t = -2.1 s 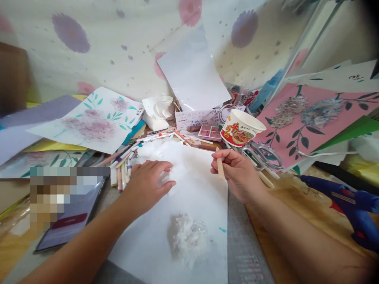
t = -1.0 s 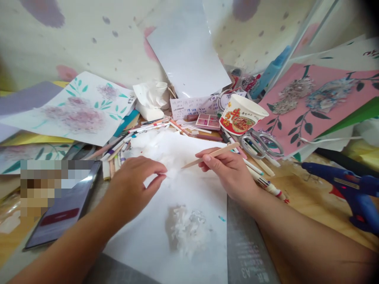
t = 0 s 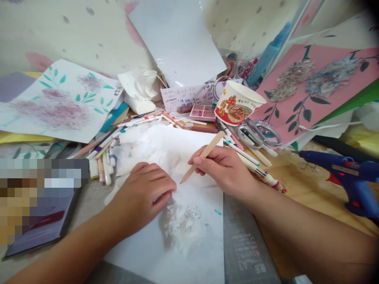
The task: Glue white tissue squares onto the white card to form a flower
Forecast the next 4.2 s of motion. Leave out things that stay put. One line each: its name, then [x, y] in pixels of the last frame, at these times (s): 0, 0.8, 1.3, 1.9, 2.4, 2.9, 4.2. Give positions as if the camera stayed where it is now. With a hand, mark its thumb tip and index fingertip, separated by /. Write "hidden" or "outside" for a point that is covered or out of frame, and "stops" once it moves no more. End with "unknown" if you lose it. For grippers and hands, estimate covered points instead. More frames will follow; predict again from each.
wooden craft stick: [203, 157] [197, 165] [194, 167] [193, 168] [188, 175] [212, 145] [196, 171]
white tissue square: [176, 192] [181, 198] [184, 200] [184, 204] [183, 208] hidden hidden
left hand: [169, 188]/[172, 195] [176, 197]/[174, 206] [177, 196]/[177, 207] [178, 201]/[178, 208] [179, 201]/[176, 207] [172, 181]/[177, 175] [183, 200]/[184, 209]
right hand: [193, 160]/[191, 168] [189, 168]/[189, 178] [186, 170]/[187, 180] [185, 173]/[190, 184] [182, 179]/[187, 189] [206, 142]/[204, 149] [190, 176]/[192, 187]

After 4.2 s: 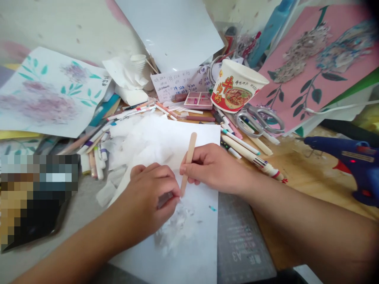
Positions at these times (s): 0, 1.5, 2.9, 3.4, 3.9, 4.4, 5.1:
wooden craft stick: [188, 163] [199, 142] [195, 151] [196, 155] [187, 169] [196, 153] [205, 135]
white tissue square: hidden [158, 167] [181, 189] [183, 200] [183, 205] hidden hidden
left hand: [175, 194]/[177, 203] [152, 165]/[152, 169] [175, 185]/[177, 193] [175, 195]/[174, 203] [179, 198]/[177, 207] [165, 177]/[165, 181] [162, 170]/[166, 176]
right hand: [182, 169]/[183, 180] [191, 139]/[193, 147] [188, 153]/[192, 164] [187, 159]/[191, 172] [181, 174]/[186, 184] [189, 151]/[193, 159] [199, 133]/[199, 140]

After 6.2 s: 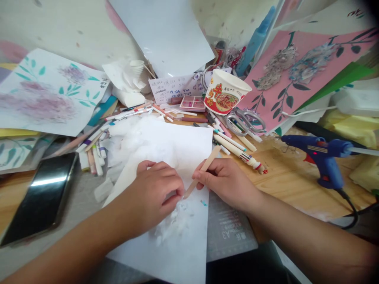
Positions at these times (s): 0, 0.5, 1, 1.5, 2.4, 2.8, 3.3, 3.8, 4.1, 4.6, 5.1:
wooden craft stick: [202, 172] [203, 170] [226, 148] [221, 155] [256, 176] [224, 188] [216, 185] [213, 185] [227, 184] [220, 183] [262, 179]
white tissue square: hidden hidden hidden [167, 169] [196, 192] [189, 199] [184, 202] [185, 204] [186, 202] [186, 202] hidden
left hand: [176, 194]/[178, 201] [175, 195]/[176, 200] [160, 173]/[167, 167] [164, 166]/[166, 168] [188, 187]/[184, 194] [182, 193]/[180, 200] [177, 204]/[183, 198] [180, 199]/[182, 204] [179, 197]/[180, 202] [185, 202]/[182, 203] [170, 177]/[169, 178]
right hand: [194, 174]/[197, 187] [198, 167]/[202, 175] [210, 150]/[212, 157] [212, 152]/[212, 158] [244, 173]/[244, 182] [212, 191]/[208, 199] [206, 190]/[210, 204] [204, 188]/[207, 201] [216, 183]/[218, 196] [211, 185]/[212, 197] [240, 182]/[241, 194]

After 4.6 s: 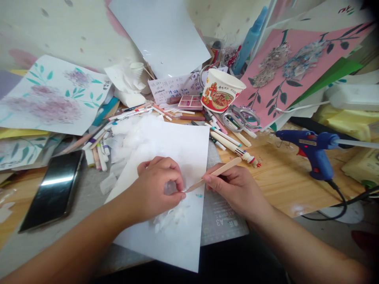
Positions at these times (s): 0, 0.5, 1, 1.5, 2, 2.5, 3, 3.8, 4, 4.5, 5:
wooden craft stick: [213, 174] [251, 170] [267, 185] [261, 183] [260, 182] [257, 183] [255, 181] [259, 184] [245, 187] [242, 176] [234, 167]
white tissue square: hidden hidden hidden [149, 158] [162, 152] [165, 158] [157, 155] [167, 166] [177, 178] [187, 193] [195, 194]
left hand: [182, 194]/[179, 194] [168, 171]/[167, 171] [129, 168]/[133, 166] [145, 158]/[151, 154] [156, 148]/[154, 152] [164, 154]/[163, 157] [157, 160]/[155, 157] [163, 164]/[161, 169] [173, 171]/[171, 176] [181, 185]/[181, 189] [177, 196]/[192, 194]
right hand: [205, 177]/[206, 187] [231, 173]/[232, 184] [244, 181]/[238, 183] [240, 183]/[234, 181] [240, 180]/[234, 183] [237, 182]/[231, 185] [236, 181]/[231, 184] [237, 182]/[230, 182] [231, 189]/[222, 191] [239, 170]/[230, 179] [226, 160]/[224, 167]

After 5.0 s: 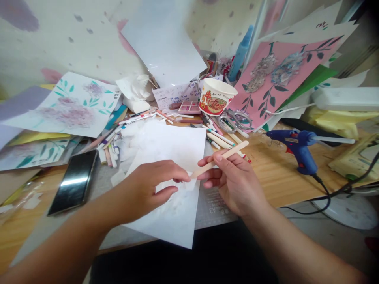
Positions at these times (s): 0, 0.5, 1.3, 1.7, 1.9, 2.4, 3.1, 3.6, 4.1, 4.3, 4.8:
wooden craft stick: [220, 159] [216, 172] [219, 221] [209, 217] [211, 214] [224, 196] [223, 199] [223, 201] [221, 201] [224, 200] [221, 197]
white tissue square: [189, 182] [189, 190] [180, 191] [179, 193] [180, 192] hidden hidden hidden hidden hidden hidden
white tissue square: hidden hidden hidden hidden hidden hidden hidden hidden [161, 163] [158, 163] [150, 163]
left hand: [174, 184]/[187, 182] [182, 192]/[185, 199] [172, 189]/[174, 189] [169, 192]/[175, 193] [168, 191]/[176, 193] [173, 213]/[182, 202] [168, 203]/[181, 205] [130, 184]/[136, 178] [156, 164]/[162, 162] [154, 161]/[154, 164] [144, 162]/[146, 167]
right hand: [213, 153]/[213, 160] [206, 171]/[202, 177] [203, 211]/[194, 210] [201, 211]/[190, 207] [201, 206]/[190, 202] [209, 196]/[203, 194] [210, 202]/[200, 197] [209, 200]/[202, 194] [209, 202]/[201, 196] [212, 201]/[205, 195] [211, 197]/[203, 194]

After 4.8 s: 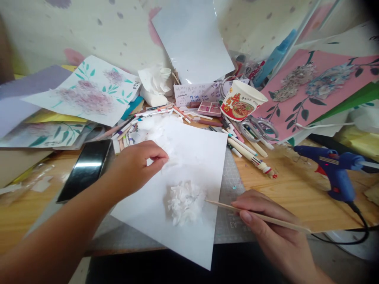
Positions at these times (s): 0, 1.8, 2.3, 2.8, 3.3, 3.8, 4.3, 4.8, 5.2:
wooden craft stick: [256, 215] hidden [253, 205] [234, 219] [202, 209] [212, 210] [225, 212] [228, 208] [230, 205]
white tissue square: [170, 162] [170, 169] [184, 186] [190, 196] [193, 198] hidden hidden hidden hidden
left hand: [165, 160]/[165, 165] [164, 169]/[167, 169] [176, 174]/[179, 184] [181, 194]/[189, 208] [181, 198]/[189, 198] [175, 203]/[188, 212] [175, 208]/[188, 213] [155, 164]/[158, 157] [159, 158]/[162, 157]

